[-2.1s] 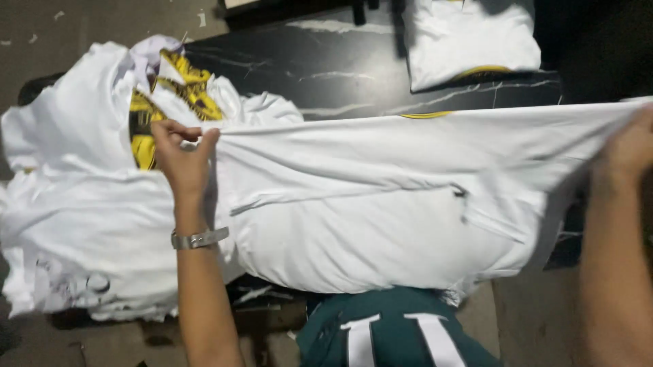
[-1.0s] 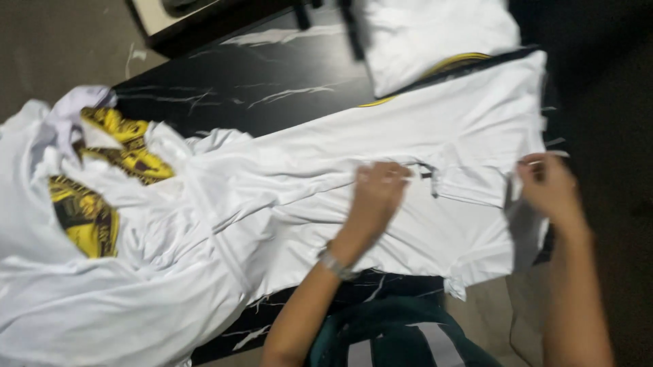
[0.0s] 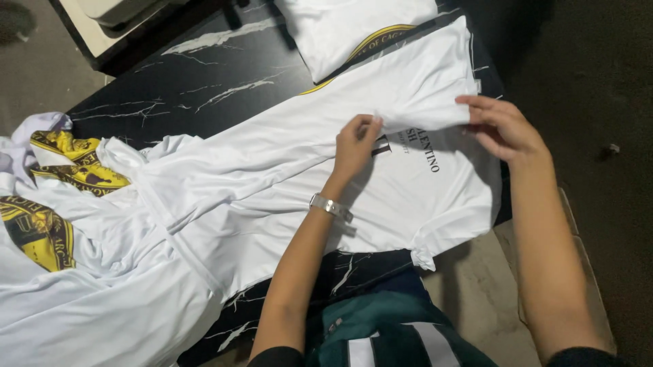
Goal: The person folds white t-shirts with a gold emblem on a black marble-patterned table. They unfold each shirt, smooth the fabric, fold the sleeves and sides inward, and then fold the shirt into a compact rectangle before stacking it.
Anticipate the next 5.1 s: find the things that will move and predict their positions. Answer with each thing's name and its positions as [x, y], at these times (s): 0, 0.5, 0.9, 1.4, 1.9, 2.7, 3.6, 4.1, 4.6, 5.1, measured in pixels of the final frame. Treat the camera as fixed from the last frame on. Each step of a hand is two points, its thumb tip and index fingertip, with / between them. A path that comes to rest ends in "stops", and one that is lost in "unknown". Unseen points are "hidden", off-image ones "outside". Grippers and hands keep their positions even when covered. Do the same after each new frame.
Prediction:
white t-shirt with gold emblem: [326, 173] [323, 175] [341, 176] [335, 188] [335, 195] [334, 191] [336, 194] [326, 174] [317, 155] [314, 153]
left hand: [381, 122]/[379, 123] [378, 113]/[375, 117] [310, 186]/[305, 173] [231, 305]/[210, 307] [198, 331]/[188, 329] [209, 307]/[205, 305] [185, 326]/[185, 313] [166, 286]/[161, 279] [168, 239]/[157, 234] [172, 233]/[150, 224]
right hand: [468, 116]/[457, 102] [449, 93]/[454, 86] [472, 150]/[483, 139] [476, 217]/[508, 202] [495, 175]/[510, 169] [502, 169]/[526, 149] [529, 202]/[529, 204] [518, 118]/[516, 121] [453, 84]/[458, 77] [447, 92]/[456, 77]

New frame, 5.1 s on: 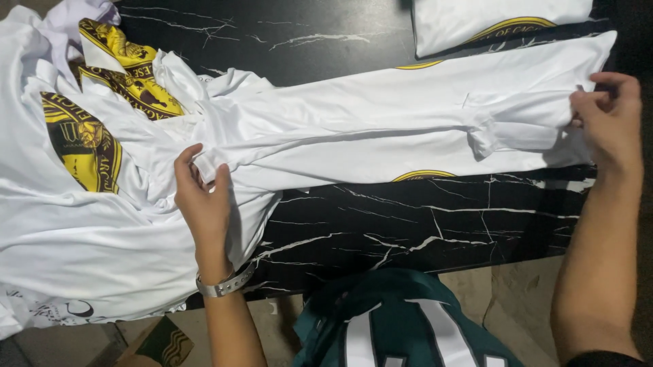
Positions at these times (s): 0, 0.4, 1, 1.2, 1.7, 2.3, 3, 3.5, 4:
white t-shirt with gold emblem: [403, 124] [408, 128] [415, 135] [417, 133] [431, 124] [419, 121] [430, 122] [441, 112] [428, 104]
left hand: [225, 168]/[203, 150] [244, 187]/[191, 172] [259, 198]/[208, 169] [263, 185]/[206, 158] [322, 137]/[313, 74] [577, 122]/[602, 49] [542, 87]/[580, 31] [282, 130]/[278, 103] [287, 231]/[279, 214]
right hand: [572, 100]/[593, 86] [584, 157]/[634, 153] [580, 174]/[605, 166] [586, 175]/[627, 165] [590, 171]/[597, 177] [608, 141]/[608, 141] [617, 99]/[623, 77] [645, 37]/[652, 15] outside

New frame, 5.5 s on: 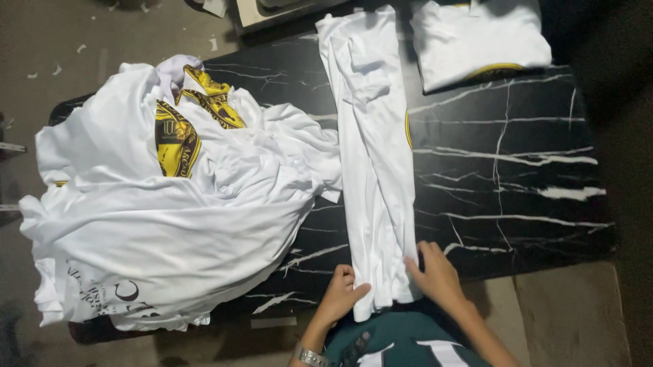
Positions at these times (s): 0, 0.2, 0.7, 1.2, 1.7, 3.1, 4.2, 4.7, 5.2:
white t-shirt with gold emblem: [375, 163] [377, 177] [378, 175] [382, 178] [382, 164] [374, 136] [389, 174] [383, 170] [385, 170]
left hand: [366, 285]/[356, 275] [364, 293]/[354, 272] [380, 309]/[371, 291] [374, 283]/[367, 281] [343, 168]/[343, 170] [331, 62]/[313, 37] [381, 259]/[368, 229] [389, 262]/[396, 240] [384, 291]/[394, 267]
right hand: [406, 262]/[419, 251] [435, 262]/[442, 252] [402, 325]/[394, 288] [422, 281]/[432, 278] [413, 197]/[423, 183] [376, 159]/[381, 123] [453, 266]/[459, 259] [431, 307]/[411, 271] [454, 299]/[442, 278]

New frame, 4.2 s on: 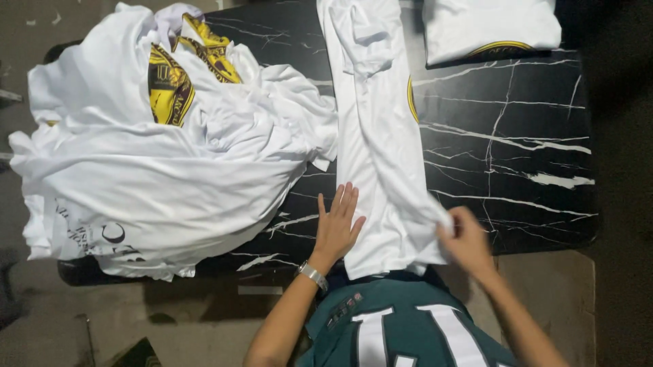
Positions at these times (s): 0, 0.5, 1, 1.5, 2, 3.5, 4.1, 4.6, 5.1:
white t-shirt with gold emblem: [381, 133] [374, 127] [377, 128] [377, 134] [376, 127] [380, 101] [375, 105] [376, 119] [374, 103]
left hand: [364, 217]/[354, 187] [371, 221]/[380, 199] [364, 249]/[376, 225] [360, 256]/[368, 229] [349, 259]/[364, 245] [341, 114]/[337, 99] [342, 192]/[358, 171] [351, 200]/[356, 193] [370, 165]/[365, 136]
right hand: [434, 229]/[440, 222] [408, 266]/[392, 231] [431, 260]/[422, 240] [446, 275]/[446, 263] [446, 250]/[426, 236] [416, 112]/[406, 107] [421, 184]/[408, 167] [448, 181]/[428, 170] [407, 155]/[420, 122]

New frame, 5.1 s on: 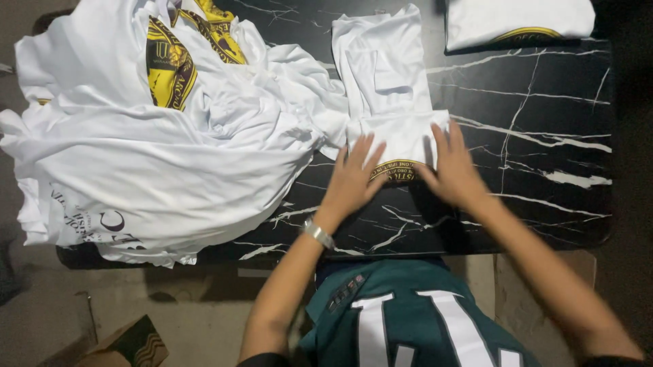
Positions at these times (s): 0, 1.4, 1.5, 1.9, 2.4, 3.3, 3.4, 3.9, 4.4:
left hand: [381, 170]/[378, 139] [337, 117]/[339, 120] [337, 118]/[337, 121] [355, 174]/[349, 175] [346, 173]/[344, 171] [340, 173]/[342, 168] [343, 163]/[339, 157] [360, 160]/[361, 159] [363, 164]/[361, 162]
right hand: [421, 162]/[438, 127] [453, 102]/[453, 103] [453, 103]/[453, 102] [447, 162]/[454, 161] [454, 158]/[454, 153] [456, 166]/[454, 159] [456, 164]/[456, 158] [464, 154]/[461, 154] [464, 150]/[472, 151]

